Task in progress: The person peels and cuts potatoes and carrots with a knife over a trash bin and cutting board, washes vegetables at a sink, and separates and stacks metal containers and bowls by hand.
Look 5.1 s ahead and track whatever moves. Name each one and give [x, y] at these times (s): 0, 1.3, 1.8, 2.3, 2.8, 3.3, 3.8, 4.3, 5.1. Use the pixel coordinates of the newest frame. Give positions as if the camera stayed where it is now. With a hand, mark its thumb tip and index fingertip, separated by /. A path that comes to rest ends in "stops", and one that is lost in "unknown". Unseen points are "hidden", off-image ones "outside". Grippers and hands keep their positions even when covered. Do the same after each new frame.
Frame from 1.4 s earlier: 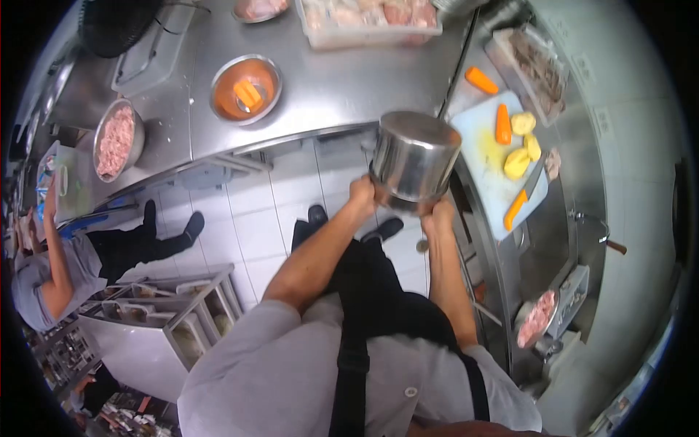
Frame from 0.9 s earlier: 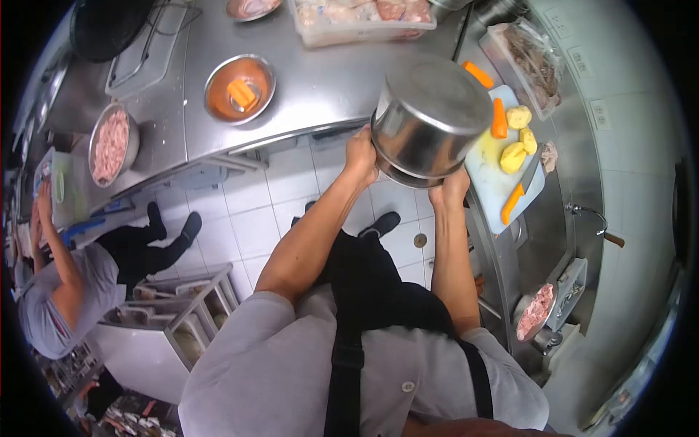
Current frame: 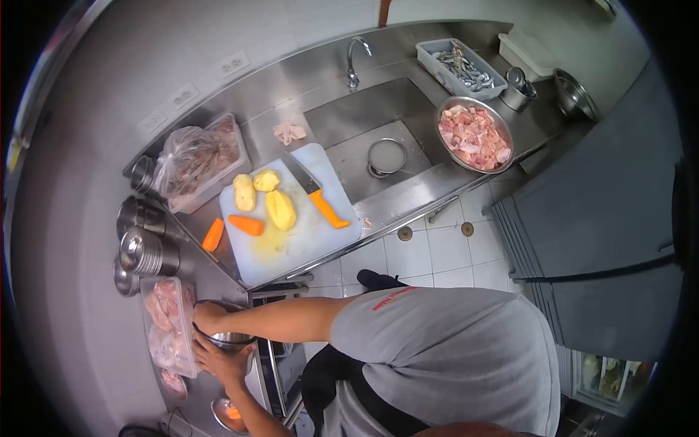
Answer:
stainless steel pot: [226, 341] [192, 327] [208, 333] [204, 339] [185, 337] [199, 336] [197, 335] [193, 334] [198, 341]
stainless steel pot: [226, 323] [198, 303] [211, 308] [207, 312] [179, 314] [202, 306] [206, 306] [197, 309] [203, 315]
left hand: [250, 350]/[191, 331] [230, 315]/[175, 302] [239, 324]/[178, 315] [236, 328]/[179, 328] [209, 334]/[163, 321] [221, 319]/[169, 304] [226, 313]/[171, 307] [217, 315]/[169, 305] [230, 321]/[176, 313]
right hand: [194, 320]/[201, 319] [194, 305]/[205, 303] [181, 304]/[196, 300] [181, 313]/[197, 310] [179, 314]/[187, 308] [182, 299]/[194, 297] [175, 300]/[187, 296] [179, 302]/[187, 297] [185, 308]/[195, 310]

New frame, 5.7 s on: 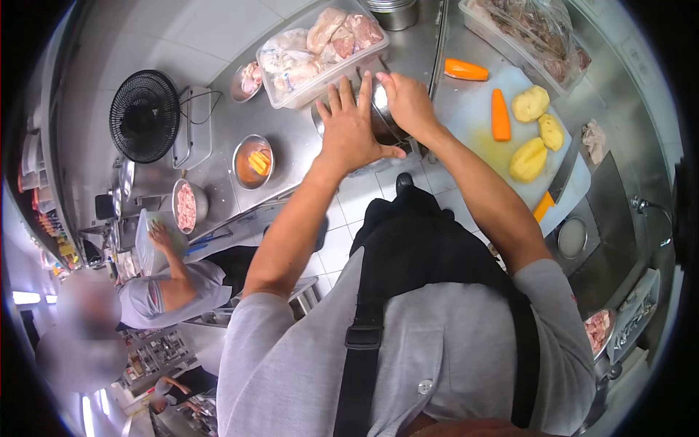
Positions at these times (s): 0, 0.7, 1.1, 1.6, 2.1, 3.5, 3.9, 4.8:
stainless steel pot: [346, 115] [358, 107] [363, 108] [378, 107] [386, 109] [371, 171] [347, 128] [344, 149]
stainless steel pot: [384, 107] [392, 96] [401, 100] [417, 100] [425, 103] [370, 166] [367, 161] [378, 173]
left hand: [398, 151]/[368, 73] [409, 135]/[371, 62] [413, 135]/[381, 61] [430, 142]/[399, 64] [437, 139]/[405, 66] [332, 187]/[322, 196] [330, 183]/[322, 178] [344, 202]/[341, 197]
right hand: [380, 78]/[390, 89] [385, 65]/[399, 77] [400, 71]/[410, 83] [412, 71]/[423, 84] [424, 77]/[435, 89] [403, 132]/[410, 127] [409, 137]/[422, 140] [425, 136]/[424, 130]

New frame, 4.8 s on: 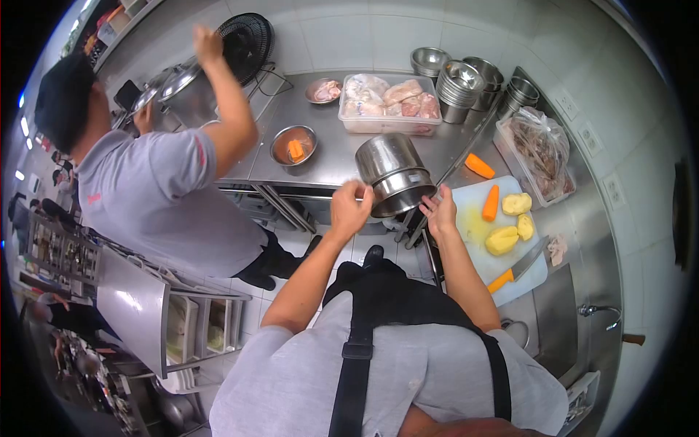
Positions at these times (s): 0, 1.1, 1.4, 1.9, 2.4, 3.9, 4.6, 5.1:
stainless steel pot: [388, 162] [378, 162] [380, 162] [412, 137] [369, 160] [364, 148] [368, 153] [370, 153]
stainless steel pot: [401, 191] [408, 166] [407, 165] [443, 145] [400, 158] [397, 140] [397, 155] [397, 148]
left hand: [373, 193]/[369, 191] [391, 130]/[384, 137] [399, 146]/[396, 131] [389, 151]/[380, 120] [394, 186]/[394, 130] [396, 171]/[383, 122] [389, 171]/[388, 123] [402, 169]/[387, 118]
right hand: [444, 181]/[438, 187] [407, 168]/[406, 174] [408, 140]/[405, 156] [434, 138]/[433, 148] [405, 134]/[398, 142] [403, 142]/[405, 143] [402, 142]/[400, 145] [405, 126]/[408, 137]

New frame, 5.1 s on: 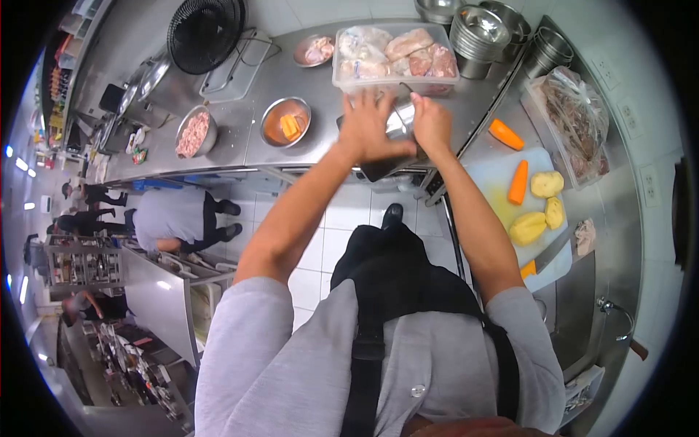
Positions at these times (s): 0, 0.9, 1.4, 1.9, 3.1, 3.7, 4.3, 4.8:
stainless steel pot: [371, 133] [369, 129] [383, 136] [383, 116] [404, 116] [412, 119] [411, 121] [426, 113]
stainless steel pot: [405, 123] [405, 121] [421, 125] [420, 113] [445, 108] [537, 45] outside [517, 11]
left hand: [412, 154]/[389, 88] [404, 163]/[388, 91] [413, 161]/[395, 98] [424, 145]/[411, 80] [408, 154]/[396, 95] [378, 120]/[357, 107] [377, 121]/[369, 134] [390, 110]/[384, 129]
right hand: [413, 95]/[419, 108] [408, 109]/[409, 116] [425, 111]/[423, 106] [425, 96]/[429, 111] [472, 79]/[473, 96] [539, 62]/[545, 51] [514, 4]/[516, 1] [558, 67]/[559, 60]

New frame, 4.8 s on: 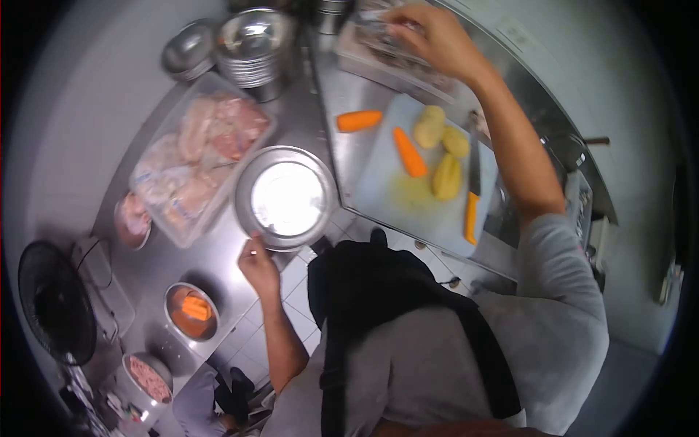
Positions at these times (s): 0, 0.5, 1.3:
stainless steel pot: [285, 198] [308, 188] [308, 188]
stainless steel pot: outside [300, 4] [300, 4]
orange-handled kitchen knife: [474, 180] [483, 179] [509, 193]
large peeled potato cut lengthwise: [447, 176] [447, 176] [455, 196]
left hand: [255, 232]/[268, 249] [463, 208]/[454, 186] [455, 215]/[466, 188]
right hand: [395, 29]/[389, 16] [471, 215]/[487, 197] [508, 215]/[504, 210]

